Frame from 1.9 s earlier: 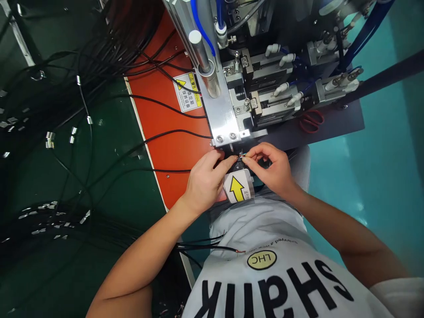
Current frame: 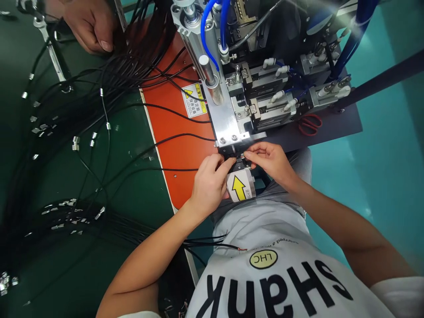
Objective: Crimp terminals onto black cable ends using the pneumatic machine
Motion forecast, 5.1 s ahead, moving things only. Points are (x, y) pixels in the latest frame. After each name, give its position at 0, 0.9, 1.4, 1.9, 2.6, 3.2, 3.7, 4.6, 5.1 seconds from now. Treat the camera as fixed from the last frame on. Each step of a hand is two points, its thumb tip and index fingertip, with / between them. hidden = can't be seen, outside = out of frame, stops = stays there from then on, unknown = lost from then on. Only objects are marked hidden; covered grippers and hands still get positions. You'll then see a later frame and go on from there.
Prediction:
black cable with stripped end: (160, 169) (155, 152) stops
black cable with stripped end: hidden hidden (107, 234) (96, 231) (141, 216) (149, 216) (149, 217) (151, 214) (152, 213)
left hand: (226, 168)/(235, 159) (202, 161)/(209, 141) (127, 240)/(138, 242) (112, 221)/(121, 217) (238, 203)/(236, 194) (239, 193)/(243, 195) (234, 191)/(239, 196) (242, 191)/(245, 182) (242, 188)/(240, 184)
right hand: (245, 154)/(247, 154) (276, 162)/(268, 162) unknown

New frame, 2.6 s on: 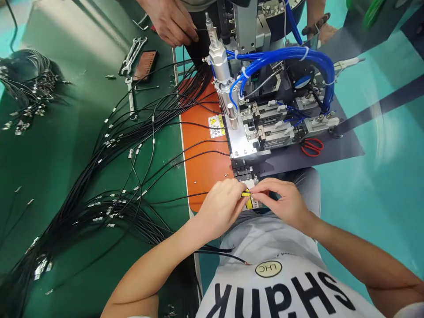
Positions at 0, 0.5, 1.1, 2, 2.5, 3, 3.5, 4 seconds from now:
black cable with stripped end: (179, 198) (184, 198) (184, 199) (185, 198) stops
left hand: (245, 199)/(244, 194) (246, 190)/(250, 195) (243, 189)/(247, 195) (249, 190)/(251, 184) (249, 187)/(247, 185) stops
right hand: (254, 196)/(251, 196) (257, 185)/(255, 184) (251, 193)/(252, 187) (251, 188)/(253, 190) (248, 189)/(251, 191) (254, 185)/(254, 189) (257, 185)/(249, 182) (252, 185)/(250, 184)

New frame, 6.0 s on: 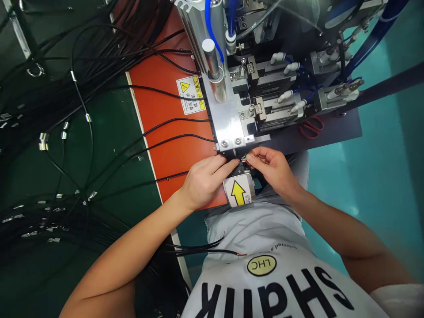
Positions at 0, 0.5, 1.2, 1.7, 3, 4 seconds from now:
right hand: (246, 157)/(246, 160) (247, 157)/(247, 160) (246, 156)/(247, 160) (246, 157)/(248, 160) (246, 156)/(247, 158) (256, 165)/(249, 157)

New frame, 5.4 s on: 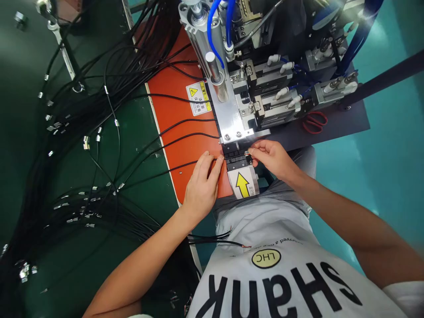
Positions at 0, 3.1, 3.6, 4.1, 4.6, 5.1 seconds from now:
black cable with stripped end: (164, 172) (152, 114) stops
black cable with stripped end: hidden (122, 202) (149, 188) (150, 184) (149, 181) (149, 175)
left hand: (216, 177)/(225, 157) (115, 204)/(120, 203) (223, 208)/(225, 204) (195, 199)/(200, 193) (236, 197)/(241, 192) (237, 193)/(239, 192)
right hand: (247, 150)/(251, 156) (273, 194)/(269, 181) unknown

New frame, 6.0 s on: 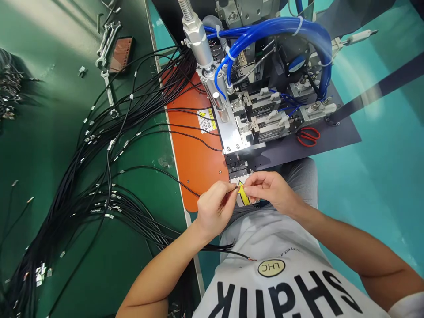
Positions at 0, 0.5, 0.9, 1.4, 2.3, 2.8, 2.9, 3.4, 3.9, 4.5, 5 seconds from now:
black cable with stripped end: (170, 174) (171, 172) (171, 172) (172, 175) (171, 187) (169, 188) (169, 187) (171, 183) (178, 160) stops
left hand: (236, 194)/(237, 193) (237, 193)/(237, 193) (240, 185)/(239, 186) (241, 186)/(242, 185) (241, 184)/(239, 185) (241, 186)/(240, 188) (241, 186)/(240, 188) (242, 187)/(241, 186) (229, 171)/(237, 165) stops
right hand: (245, 191)/(246, 191) (243, 192)/(243, 191) (242, 192)/(243, 195) (243, 188)/(246, 191) (243, 189)/(243, 190) (245, 186)/(241, 185) (244, 187)/(241, 186) (245, 180)/(246, 183) (247, 160)/(248, 163) stops

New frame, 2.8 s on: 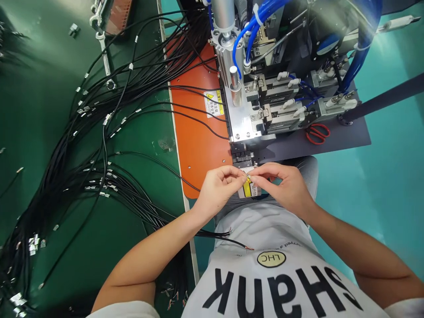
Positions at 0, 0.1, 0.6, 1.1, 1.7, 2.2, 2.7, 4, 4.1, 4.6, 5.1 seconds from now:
black cable with stripped end: (171, 171) (171, 171) (173, 166) (182, 143) (184, 142) (185, 142) (186, 142) (183, 142) stops
left hand: (248, 177)/(246, 179) (248, 178)/(246, 179) (249, 178)/(247, 177) (235, 160)/(244, 155) (235, 161)/(245, 154) (235, 160)/(246, 155) (237, 160)/(247, 154) (237, 159)/(246, 156) (237, 159)/(246, 156) (234, 161)/(242, 155) (216, 176)/(226, 160)
right hand: (253, 178)/(248, 177) (251, 179)/(248, 178) (253, 172)/(253, 175) (255, 150)/(255, 154) (254, 149)/(255, 153) (254, 148)/(255, 153) (254, 148)/(255, 154) (255, 150)/(255, 152) (254, 150)/(255, 154) (260, 154)/(255, 151) (259, 147)/(257, 154)

